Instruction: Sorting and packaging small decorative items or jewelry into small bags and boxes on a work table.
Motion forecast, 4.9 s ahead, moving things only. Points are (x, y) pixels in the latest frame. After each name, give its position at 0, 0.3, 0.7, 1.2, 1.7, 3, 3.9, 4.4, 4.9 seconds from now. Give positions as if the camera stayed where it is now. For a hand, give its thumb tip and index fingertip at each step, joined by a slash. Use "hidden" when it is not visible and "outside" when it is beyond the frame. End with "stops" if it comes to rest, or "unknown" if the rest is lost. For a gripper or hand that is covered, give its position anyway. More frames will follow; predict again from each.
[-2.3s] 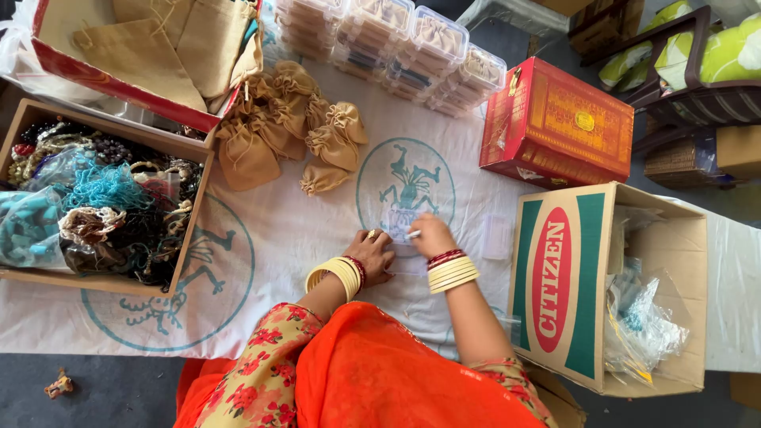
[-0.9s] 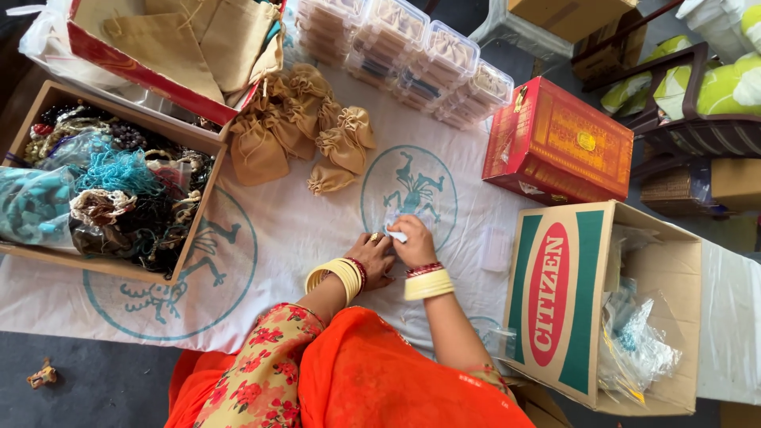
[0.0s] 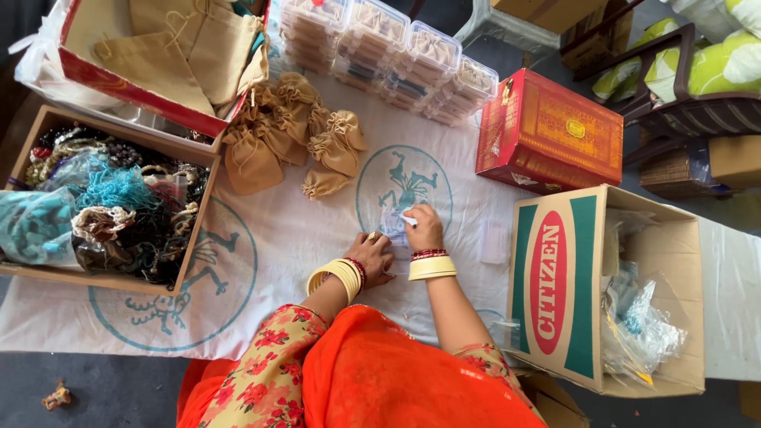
clear plastic hinged box: (400, 228) (401, 237) (411, 224) (414, 238) (420, 242) (411, 248) stops
white wiping cloth: (408, 220) (407, 238) (453, 290) (443, 287) (406, 253) (426, 238) (418, 248) (420, 242) (430, 241)
left hand: (391, 280)/(384, 266) (389, 278)/(383, 265) (400, 261)/(392, 251) (405, 238)/(385, 229) (399, 270)/(400, 235) (402, 274)/(393, 247) stops
right hand: (407, 222)/(406, 214) (407, 240)/(403, 233) (458, 280)/(460, 273) (442, 286)/(445, 278) (417, 259)/(417, 241) (432, 244)/(427, 227) (424, 258)/(418, 240) (423, 249)/(419, 228) (430, 243)/(435, 228)

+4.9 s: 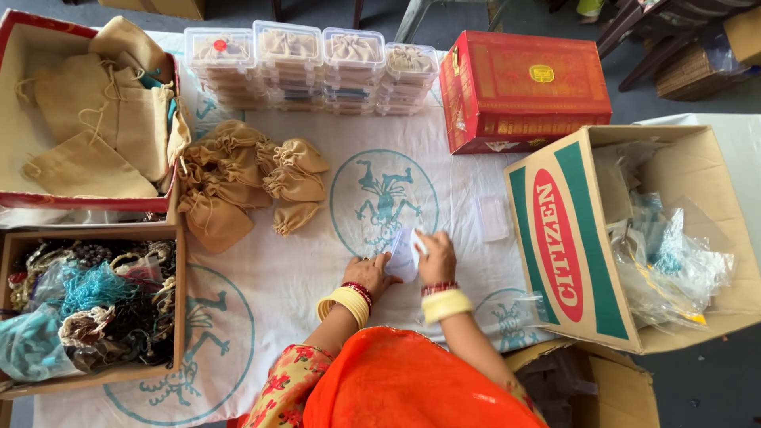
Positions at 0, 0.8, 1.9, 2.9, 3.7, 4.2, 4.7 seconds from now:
clear plastic hinged box: (402, 256) (407, 249) (403, 258) (397, 260) (396, 254) (415, 275) (422, 279)
white wiping cloth: (417, 244) (399, 277) (435, 252) (394, 243) (412, 317) (435, 322) (429, 325)
left hand: (400, 280)/(387, 255) (391, 277)/(386, 255) (395, 283)/(382, 264) (396, 283)/(377, 267) (397, 287)/(374, 263) (423, 258)/(451, 260) (428, 267)/(435, 266)
right hand: (417, 246)/(418, 230) (409, 283)/(393, 266) (429, 255)/(428, 243) (401, 242)/(387, 238) (411, 310)/(407, 303) (444, 310)/(430, 305) (438, 317)/(421, 312)

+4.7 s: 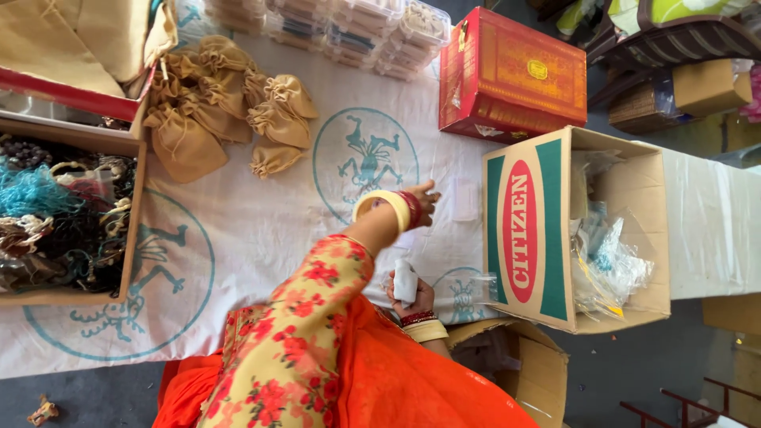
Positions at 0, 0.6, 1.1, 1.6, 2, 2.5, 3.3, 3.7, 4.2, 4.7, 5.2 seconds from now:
clear plastic hinged box: (407, 232) (388, 215) (398, 210) (402, 203) (399, 206) (402, 206) (387, 207) (389, 205) (395, 205) (394, 194) (413, 200)
white wiping cloth: (404, 281) (409, 272) (420, 223) (423, 201) (417, 223) (404, 228) (415, 210) (375, 217) (408, 229) (448, 241) (451, 243)
left hand: (414, 221)/(420, 223) (385, 228)/(398, 216) (389, 226)/(396, 207) (389, 224)/(396, 203) (384, 221)/(394, 202) (387, 214)/(395, 202) (374, 229)/(383, 185) (373, 225)/(375, 169) (376, 227)/(386, 193) (387, 210)/(376, 185) (374, 201)/(389, 203)
right hand: (414, 273)/(398, 267) (419, 264)/(407, 257) (414, 220)/(419, 216) (424, 200)/(425, 192) (414, 218)/(415, 213) (396, 224)/(400, 220) (424, 216)/(425, 202) (383, 226)/(372, 210) (416, 232)/(400, 227) (455, 244)/(458, 226) (410, 230)/(441, 214)

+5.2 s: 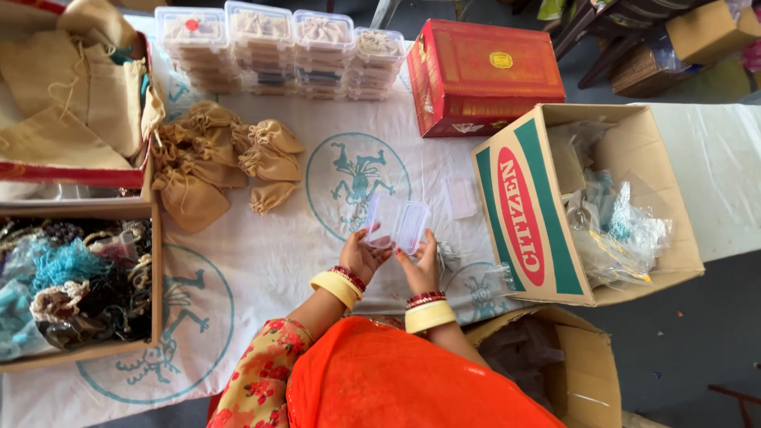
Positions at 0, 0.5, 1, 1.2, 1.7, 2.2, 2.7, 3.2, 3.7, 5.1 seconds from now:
clear plastic hinged box: (396, 222) (388, 221) (375, 213) (377, 215) (383, 209) (383, 209) (383, 209) (383, 209) (383, 209) (373, 229)
white wiping cloth: (445, 256) (440, 259) (435, 263) (433, 265) (424, 256) (434, 268) stops
beige drawstring pouch: (272, 196) (272, 196) (272, 196) (272, 196) (262, 192) (304, 207) (376, 234) (368, 230) (370, 233) (360, 236)
left hand: (363, 230)/(378, 228) (371, 250)/(371, 235) (358, 247)/(363, 239) (367, 254)/(373, 240) (251, 184)/(218, 193) (294, 207)/(289, 208) (385, 250)/(387, 239) (351, 241)/(350, 226) (364, 232)/(364, 220) (332, 224)/(325, 202)
right hand: (402, 251)/(429, 229) (405, 226)/(402, 223) (437, 242)/(450, 221) (448, 264)/(458, 245) (426, 257)/(432, 237) (405, 255)/(407, 236) (380, 244)/(372, 240) (382, 241)/(381, 233) (373, 240)/(378, 230) (373, 236)/(375, 223)

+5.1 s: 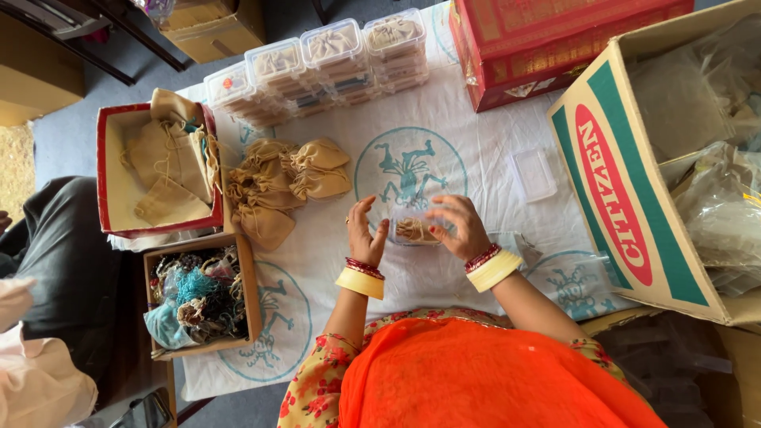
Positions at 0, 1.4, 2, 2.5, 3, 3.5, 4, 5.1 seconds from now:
clear plastic hinged box: (414, 226) (416, 106) (404, 49) (398, 27) stops
white wiping cloth: (514, 247) (514, 247) (514, 247) (514, 247) (503, 258) (494, 274) (507, 248) (507, 248)
beige drawstring pouch: (415, 231) (418, 106) (406, 49) (397, 24) stops
clear plastic hinged box: (533, 174) (533, 174) (533, 174) (533, 174) (533, 174) (533, 174) (533, 174) (493, 172)
left hand: (386, 222)/(375, 202) (391, 244)/(369, 229) (394, 250)/(371, 234) (388, 246)/(366, 229) (344, 234)/(329, 227) (292, 239)/(289, 235) (396, 228)/(394, 229) (395, 232)/(391, 230)
right hand: (428, 228)/(429, 215) (441, 122)/(438, 92) (431, 61)/(414, 31) (473, 210)/(466, 181) (509, 274)/(512, 234) (489, 291)/(503, 254) (629, 376)/(655, 372) (493, 200)/(510, 165)

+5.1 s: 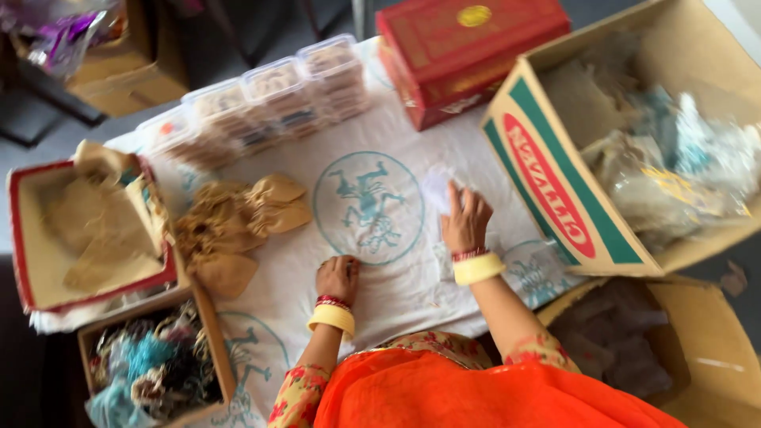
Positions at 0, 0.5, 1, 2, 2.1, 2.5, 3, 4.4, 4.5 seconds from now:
white wiping cloth: (444, 260) (444, 260) (444, 260) (445, 244) (451, 252) (423, 226) (409, 231) (349, 270) (352, 252)
clear plastic hinged box: (438, 189) (389, 252) (385, 259) (353, 268) (353, 268) (353, 268) (353, 268) (348, 258) (348, 262)
left hand: (356, 261)/(352, 260) (389, 283)/(373, 252) (396, 269)/(375, 247) outside/(555, 392) outside/(540, 394) (459, 380)/(467, 361) (355, 257)/(344, 246) (373, 278)/(333, 245) (376, 279)/(333, 246)
right hand: (442, 215)/(450, 181) (410, 279)/(393, 273) (385, 281)/(387, 252) (452, 252)/(450, 237) (461, 264)/(453, 247) (446, 228)/(443, 218) (424, 245)/(425, 236) (365, 264)/(349, 259) (367, 250)/(354, 249)

